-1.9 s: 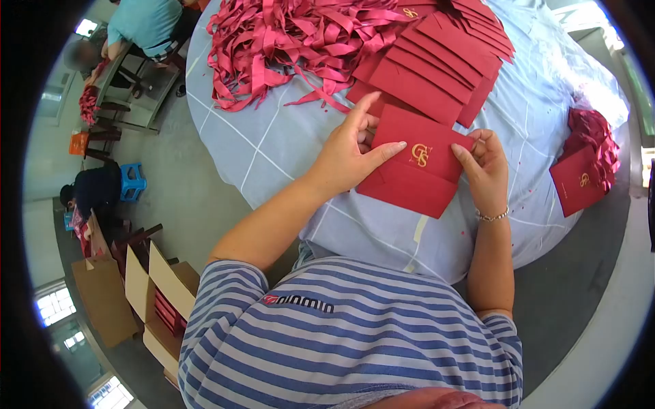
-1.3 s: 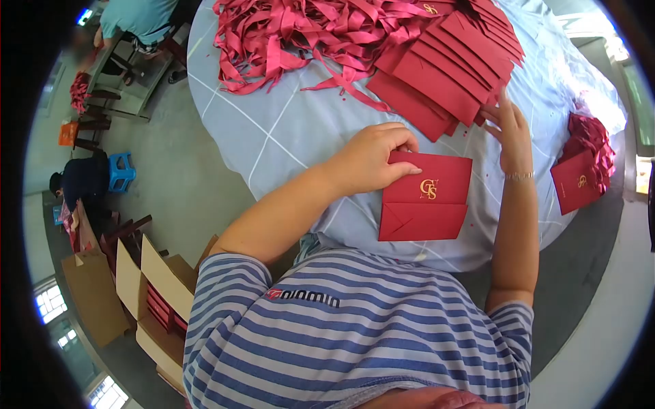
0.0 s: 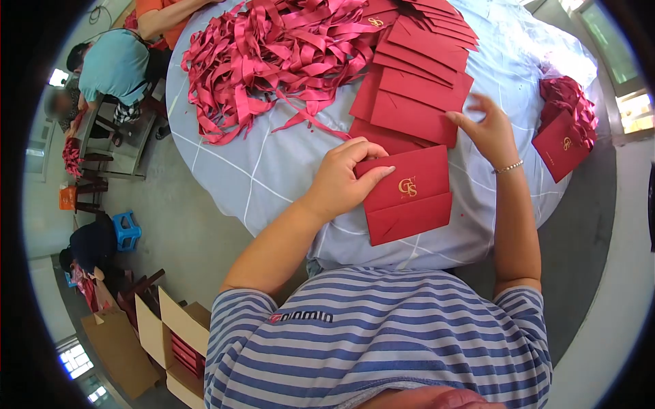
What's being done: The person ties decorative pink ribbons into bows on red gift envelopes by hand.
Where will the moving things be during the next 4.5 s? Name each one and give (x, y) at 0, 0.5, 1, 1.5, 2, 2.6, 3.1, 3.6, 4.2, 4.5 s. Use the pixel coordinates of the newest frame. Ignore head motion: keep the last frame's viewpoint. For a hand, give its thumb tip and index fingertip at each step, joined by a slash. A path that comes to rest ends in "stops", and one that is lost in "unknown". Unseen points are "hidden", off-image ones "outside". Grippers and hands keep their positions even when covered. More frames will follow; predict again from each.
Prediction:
red paper gift bag with gold logo: (407, 195) (408, 202) (411, 214) (400, 188) (404, 197) (435, 141) (418, 150) (418, 152) stops
stack of flat red gift bags: (414, 94) (409, 98) (409, 106) (414, 114) (415, 103) (431, 69) (421, 75) (424, 81) stops
bunch of pink ribbons: hidden hidden hidden hidden hidden hidden hidden outside (291, 2) outside
left hand: (386, 172)/(383, 159) (389, 180)/(387, 165) (393, 195)/(395, 180) (379, 159)/(371, 142) (390, 168)/(363, 153) (428, 117)/(400, 104) (410, 122)/(385, 107) (412, 132)/(390, 109) stops
right hand: (448, 116)/(464, 104) (438, 81)/(427, 39) (457, 139)/(441, 112) (463, 131)/(472, 116) (436, 110)/(448, 106) (451, 67)/(450, 67) (430, 157)/(461, 108) (369, 32)/outside outside unknown

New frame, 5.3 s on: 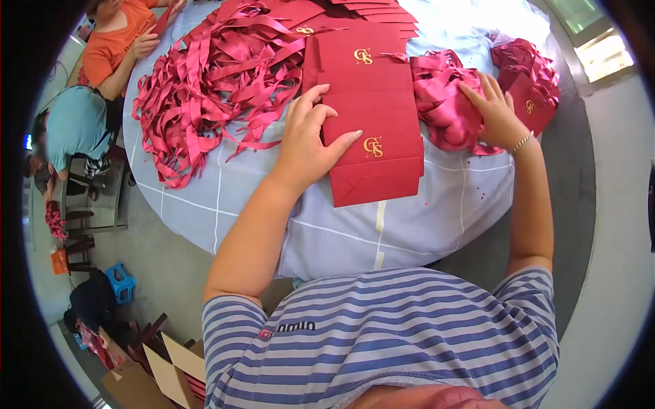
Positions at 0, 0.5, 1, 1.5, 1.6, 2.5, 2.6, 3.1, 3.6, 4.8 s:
red paper gift bag with gold logo: (375, 156) (372, 159) (374, 163) (373, 168) (375, 170) (357, 188) (355, 189) (347, 198) (349, 202) (376, 193)
pink satin ribbon: hidden (396, 55) (476, 65) (387, 135) (388, 132) (408, 129) (409, 127) (405, 129) (411, 129) (347, 174)
left hand: (355, 135)/(333, 118) (356, 140)/(336, 116) (360, 153)/(347, 120) (362, 154)/(357, 121) (361, 159)/(366, 124) (337, 182)/(327, 164) (337, 182)/(326, 164) (330, 173)/(323, 162) (333, 177)/(330, 167) (340, 181)/(336, 174)
right hand: (485, 124)/(460, 83) (394, 61)/(394, 49) (537, 45)/(538, 41) (395, 137)/(398, 131) (397, 137)/(400, 132) (356, 168)/(354, 164) (349, 169)/(347, 166) (343, 169)/(339, 164) (340, 168)/(341, 164) (333, 133)/(339, 133)

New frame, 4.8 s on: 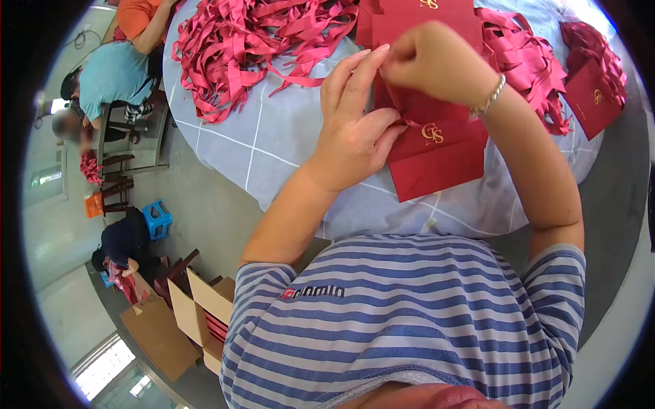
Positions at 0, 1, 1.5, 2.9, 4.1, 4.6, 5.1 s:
red paper gift bag with gold logo: (434, 145) (439, 155) (440, 163) (430, 174) (435, 175) (439, 181) (465, 192)
pink satin ribbon: (403, 119) (446, 73) (448, 124) (449, 184) (436, 182) (443, 181) (470, 192)
left hand: (395, 126)/(391, 116) (437, 139)/(430, 114) (445, 149)/(448, 134) (429, 144)/(419, 123) (430, 137)/(428, 132) (428, 148)/(430, 143) (439, 175)/(454, 169)
right hand: (391, 71)/(398, 72) (443, 88)/(454, 83) (447, 79)/(450, 77) (450, 142)/(451, 137) (448, 139)/(451, 134) (453, 145)/(457, 134) (464, 144)/(474, 145)

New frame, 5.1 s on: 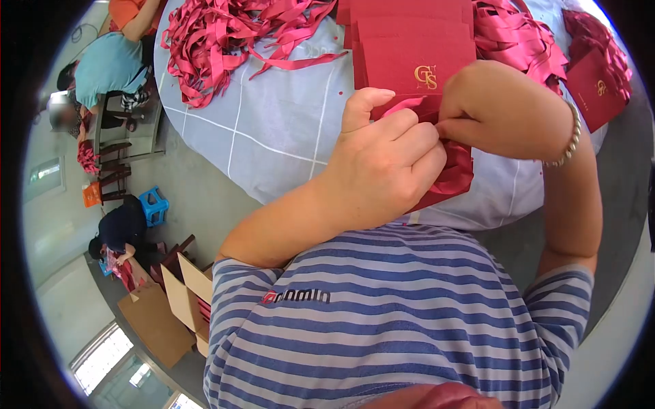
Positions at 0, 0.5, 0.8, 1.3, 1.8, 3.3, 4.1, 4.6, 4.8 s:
red paper gift bag with gold logo: (446, 176) (448, 189) (432, 159) (462, 123) (400, 136) (425, 160) (419, 166) (405, 166) (407, 166)
pink satin ribbon: (452, 176) (447, 121) (422, 92) (433, 46) (407, 69) (427, 79) (419, 86) (402, 89) (404, 88)
left hand: (417, 157)/(434, 150) (427, 177)/(424, 173) (408, 139)/(402, 126) (420, 185)/(383, 47) (377, 119)/(369, 76) (393, 151)/(393, 110) (381, 154)/(383, 120) (370, 154)/(369, 124) (369, 155)/(368, 124)
right hand: (445, 123)/(458, 125) (466, 36)/(464, 49) (452, 210)/(448, 171) (447, 233)/(482, 133) (423, 101)/(439, 39) (517, 101)/(521, 97) (484, 99)/(487, 93) (479, 102)/(487, 98) (488, 104)/(492, 93)

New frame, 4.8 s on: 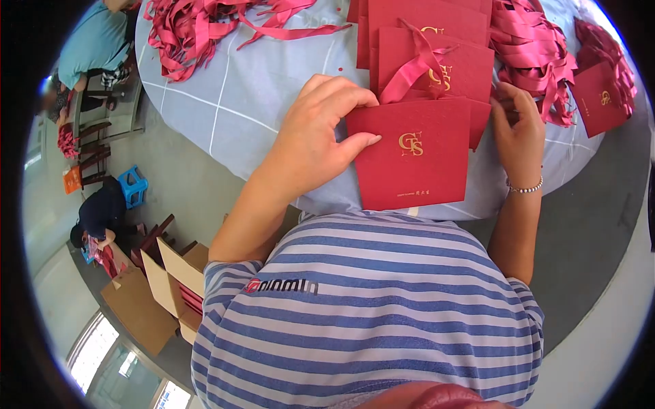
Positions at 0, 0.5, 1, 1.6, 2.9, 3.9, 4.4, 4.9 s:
red paper gift bag with gold logo: (411, 153) (408, 152) (395, 158) (379, 167) (397, 173) (411, 148) (425, 155) (424, 156)
pink satin ribbon: (414, 70) (411, 71) (411, 73) (411, 71) (419, 81) (415, 71) (439, 58) (439, 58)
pink satin ribbon: hidden (501, 105) (498, 142) (492, 142) (505, 137) (414, 157) (447, 144) (475, 126)
left hand: (369, 138)/(371, 104) (366, 135)/(373, 105) (371, 132)/(379, 105) (369, 129)/(380, 107) (371, 143)/(379, 133) (361, 117)/(364, 101) (421, 113)/(427, 94) (429, 114)/(426, 98)
right hand: (496, 97)/(501, 85) (503, 103)/(501, 96) (396, 132)/(399, 124) (390, 139)/(392, 137) (400, 139)/(409, 128) (491, 120)/(496, 114) (497, 149)/(497, 143) (539, 122)/(538, 99)

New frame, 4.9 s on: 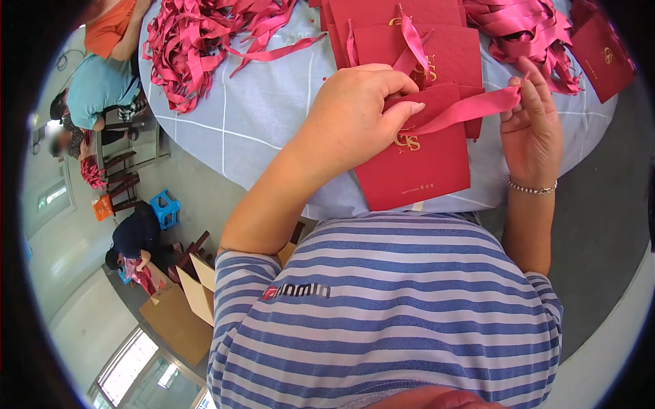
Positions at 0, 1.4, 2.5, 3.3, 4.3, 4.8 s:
red paper gift bag with gold logo: (416, 150) (417, 160) (438, 167) (441, 170) (618, 70) (609, 65)
pink satin ribbon: (411, 46) (412, 49) (401, 66) (394, 79) hidden hidden
pink satin ribbon: (466, 109) (421, 155) (454, 162) (441, 115) hidden hidden
left hand: (413, 107)/(408, 90) (418, 116)/(413, 107) (411, 152)/(425, 137) (442, 154)/(429, 133) (422, 80)/(421, 18) (409, 107)/(393, 41)
right hand: (535, 91)/(528, 66) (437, 116)/(440, 117) (443, 117)/(452, 114) (391, 55)/(390, 49) (632, 100)/(630, 91) (606, 92)/(623, 95)

